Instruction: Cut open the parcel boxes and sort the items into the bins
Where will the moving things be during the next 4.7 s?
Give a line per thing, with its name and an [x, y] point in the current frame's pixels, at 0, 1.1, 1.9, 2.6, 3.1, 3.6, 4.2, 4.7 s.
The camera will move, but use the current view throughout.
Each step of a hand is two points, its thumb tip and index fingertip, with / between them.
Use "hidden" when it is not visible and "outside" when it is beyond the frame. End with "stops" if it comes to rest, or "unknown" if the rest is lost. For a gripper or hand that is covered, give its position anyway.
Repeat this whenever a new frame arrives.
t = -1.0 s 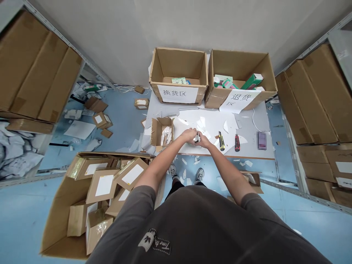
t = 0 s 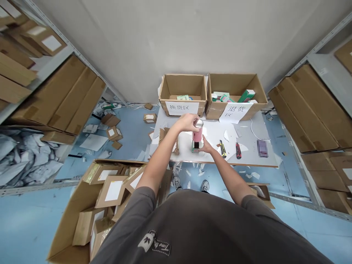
pink tumbler: [197, 132] [203, 125] [199, 125] [201, 125] [199, 124] [199, 122] [201, 125] [198, 130]
left hand: [197, 130]/[198, 124] [204, 142]/[202, 122] [205, 144]/[201, 124] [205, 144]/[198, 121] [206, 142]/[192, 119] [206, 140]/[191, 118] [194, 130]/[189, 111] [196, 123]/[200, 118]
right hand: [195, 151]/[200, 134] [202, 136]/[203, 122] [201, 139]/[208, 117] [199, 141]/[207, 118] [199, 142]/[207, 116] [196, 140]/[205, 117] [199, 138]/[206, 118] [197, 146]/[204, 128]

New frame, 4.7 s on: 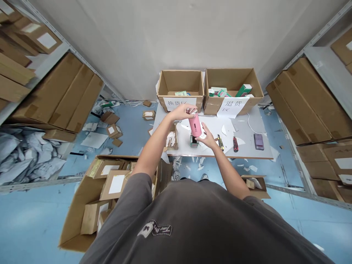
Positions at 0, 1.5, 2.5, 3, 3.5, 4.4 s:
pink tumbler: [195, 124] [196, 137] [195, 139] [195, 139] [195, 139] hidden
left hand: [193, 117]/[196, 112] [196, 134]/[201, 125] [196, 140]/[195, 132] [192, 138]/[193, 133] [192, 134]/[193, 136] [193, 145]/[194, 139]
right hand: [195, 139]/[201, 122] [194, 144]/[196, 136] stops

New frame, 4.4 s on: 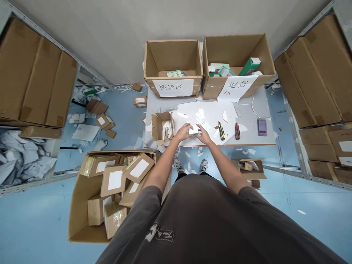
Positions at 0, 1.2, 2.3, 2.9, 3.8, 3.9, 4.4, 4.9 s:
green and white product box: [194, 130] [213, 75] [242, 59] stops
small open cardboard box: [163, 127] [163, 127] [163, 127] [163, 130] [188, 127] [206, 126] [312, 182] [298, 206]
left hand: [192, 136]/[193, 130] [210, 79]/[217, 65] [234, 48]/[239, 23] [159, 128]/[161, 119] [183, 145]/[187, 144] [200, 146]/[202, 145] [289, 188]/[291, 190] [293, 198]/[303, 197]
right hand: [195, 135]/[195, 124] [216, 81]/[219, 63] [246, 43]/[254, 18] [167, 125]/[164, 113] [198, 146]/[196, 143] [213, 148]/[211, 145] [299, 203]/[298, 198] [302, 215]/[315, 211]

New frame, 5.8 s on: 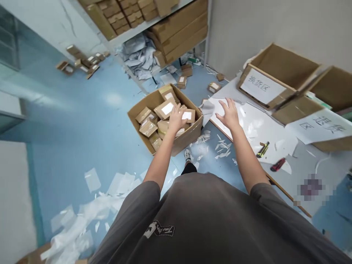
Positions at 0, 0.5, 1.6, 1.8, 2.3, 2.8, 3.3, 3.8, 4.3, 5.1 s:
long taped parcel with white labels: [175, 131] [175, 131] [167, 125] [167, 125] [165, 124] [164, 122] [158, 102] [177, 80] [247, 99] [249, 114]
left hand: [188, 120]/[187, 108] [162, 121]/[158, 112] [169, 132]/[167, 127] [165, 135]/[163, 130] [160, 138]/[157, 133] [162, 135]/[157, 129] [154, 117]/[150, 109] [167, 96]/[167, 87] [225, 107]/[230, 98] [230, 119]/[233, 112]
right hand: [215, 115]/[218, 100] [173, 111]/[171, 101] [181, 131]/[179, 125] [183, 130]/[181, 124] [180, 131]/[178, 121] [177, 128]/[174, 119] [177, 116]/[177, 105] [195, 105]/[200, 94] [248, 123]/[258, 116] [245, 130]/[254, 127]

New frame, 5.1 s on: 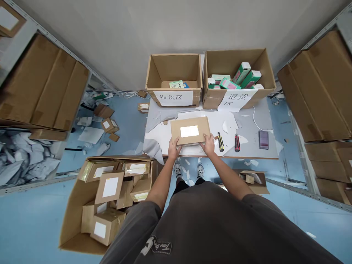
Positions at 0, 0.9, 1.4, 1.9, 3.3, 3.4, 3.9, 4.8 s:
left hand: [181, 145]/[178, 137] [173, 128]/[166, 117] [181, 138]/[174, 126] [182, 139]/[174, 127] [179, 133]/[175, 125] [181, 139]/[176, 128] [176, 125]/[166, 117] [177, 141]/[173, 129]
right hand: [200, 143]/[204, 135] [201, 129]/[208, 120] [198, 139]/[202, 127] [198, 143]/[202, 128] [200, 133]/[204, 124] [198, 140]/[202, 129] [202, 126]/[205, 117] [198, 143]/[200, 131]

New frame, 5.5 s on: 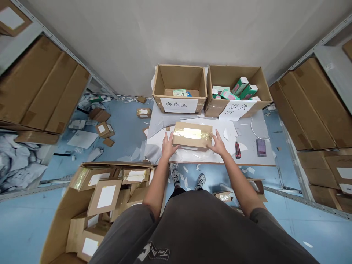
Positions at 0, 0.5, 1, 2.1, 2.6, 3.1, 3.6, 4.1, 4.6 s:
yellow and black utility knife: [222, 147] [222, 147] [222, 147] [185, 122] [186, 123] [184, 123] [192, 136] [201, 150] [213, 149]
left hand: [180, 145]/[173, 133] [208, 151]/[202, 137] [184, 159]/[189, 145] [188, 140]/[179, 123] [190, 140]/[181, 124] [189, 139]/[181, 124] [189, 139]/[181, 124] [188, 139]/[180, 124] [191, 150]/[200, 145]
right hand: [207, 144]/[209, 133] [202, 135]/[203, 128] [199, 150]/[202, 141] [187, 125]/[189, 124] [187, 126]/[190, 124] [185, 130]/[187, 125] [199, 149]/[200, 147] [206, 160]/[205, 155] [214, 154]/[215, 153]

